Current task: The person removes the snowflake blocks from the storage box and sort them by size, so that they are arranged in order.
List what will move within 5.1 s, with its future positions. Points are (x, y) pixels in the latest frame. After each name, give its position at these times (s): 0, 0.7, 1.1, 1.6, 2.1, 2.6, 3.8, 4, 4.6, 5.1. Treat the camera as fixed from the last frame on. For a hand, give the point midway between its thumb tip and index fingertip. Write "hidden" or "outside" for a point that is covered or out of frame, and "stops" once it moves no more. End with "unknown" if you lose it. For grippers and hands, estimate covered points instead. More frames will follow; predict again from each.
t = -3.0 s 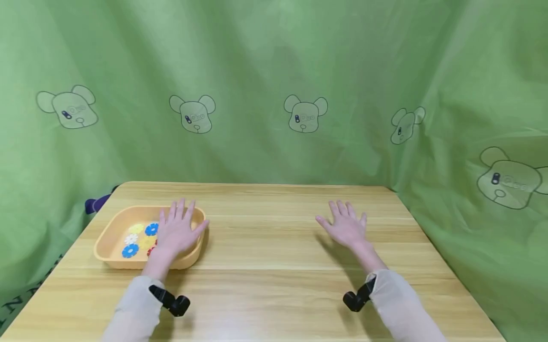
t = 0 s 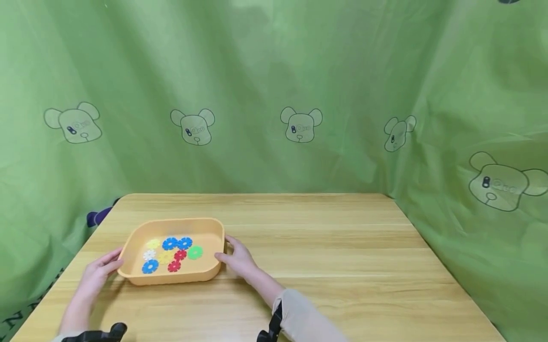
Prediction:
orange plastic storage box: (172, 252) (203, 253) (223, 254) (234, 255) stops
green snowflake block: (195, 253) (223, 255) (241, 256) (250, 256) (250, 257) (250, 257) (249, 257) (249, 256) (249, 254) (254, 235)
blue snowflake block: (185, 243) (212, 245) (229, 246) (238, 247) stops
golden yellow snowflake block: (165, 256) (194, 259) (212, 259) (221, 260) stops
blue snowflake block: (170, 244) (197, 245) (214, 246) (223, 246) stops
left hand: (143, 249) (172, 251) (191, 251) (203, 251) stops
right hand: (235, 243) (264, 246) (283, 247) (292, 248) (297, 238) (281, 225) (264, 254) (264, 255) (265, 250) (269, 231)

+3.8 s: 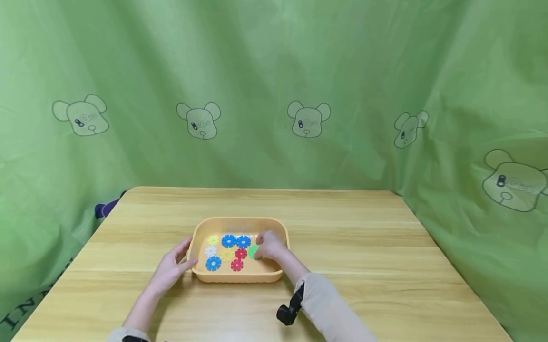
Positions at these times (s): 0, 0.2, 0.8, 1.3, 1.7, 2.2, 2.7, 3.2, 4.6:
green snowflake block: (254, 252) (254, 251) (254, 249) (260, 231) (280, 220) (300, 236) (300, 245) stops
right hand: (269, 249) (269, 250) (270, 245) (274, 226) (296, 217) (315, 231) (314, 240) (315, 239) (263, 221)

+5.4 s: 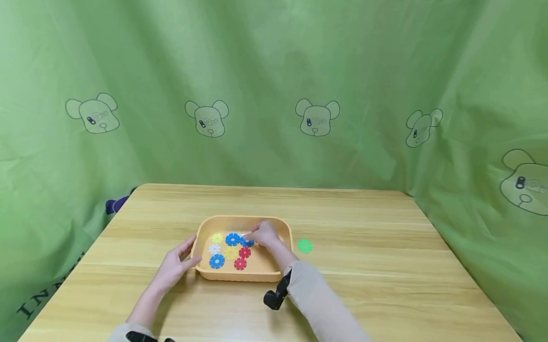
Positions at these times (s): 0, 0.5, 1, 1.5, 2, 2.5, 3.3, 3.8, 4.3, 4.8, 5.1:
blue snowflake block: (247, 240) (246, 241) (246, 241) (245, 240) (246, 237) (257, 229) (299, 225) (321, 242) (320, 247) stops
right hand: (262, 236) (260, 241) (261, 244) (261, 242) (262, 236) (274, 226) (316, 222) (337, 237) (337, 243) stops

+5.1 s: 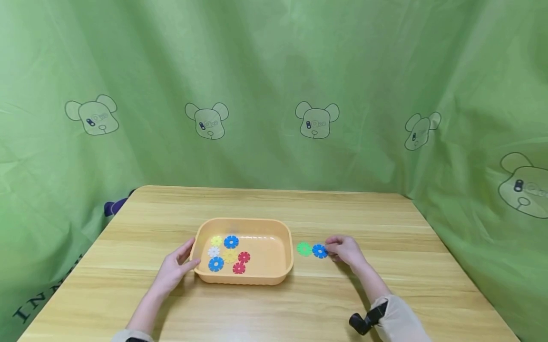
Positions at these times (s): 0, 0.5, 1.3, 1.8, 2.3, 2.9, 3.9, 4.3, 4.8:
golden yellow snowflake block: (230, 256) (230, 256) (230, 256) (230, 256) (230, 256) (229, 254) (228, 252) (230, 251) (241, 241)
right hand: (338, 244) (327, 222) (272, 218) (249, 232) (242, 246) (243, 253) (245, 254) (250, 247) (259, 236)

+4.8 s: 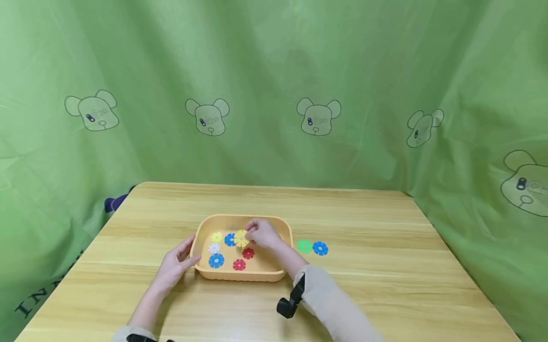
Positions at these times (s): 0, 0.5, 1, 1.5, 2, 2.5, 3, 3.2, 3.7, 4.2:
golden yellow snowflake block: (241, 237) (275, 224) (316, 225) (339, 245) (336, 248) stops
right hand: (259, 233) (293, 220) (334, 223) (354, 241) (352, 243) (352, 243) (353, 233) (344, 225) (313, 212) (275, 214)

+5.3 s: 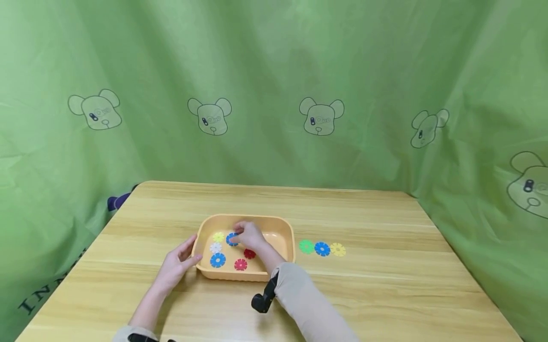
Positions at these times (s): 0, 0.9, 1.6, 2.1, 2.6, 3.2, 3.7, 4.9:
blue snowflake block: (233, 239) (233, 244) (240, 241) (252, 232) (285, 220) (332, 229) (352, 241) (354, 250)
right hand: (246, 233) (246, 244) (255, 236) (268, 226) (300, 212) (346, 221) (367, 234) (370, 243)

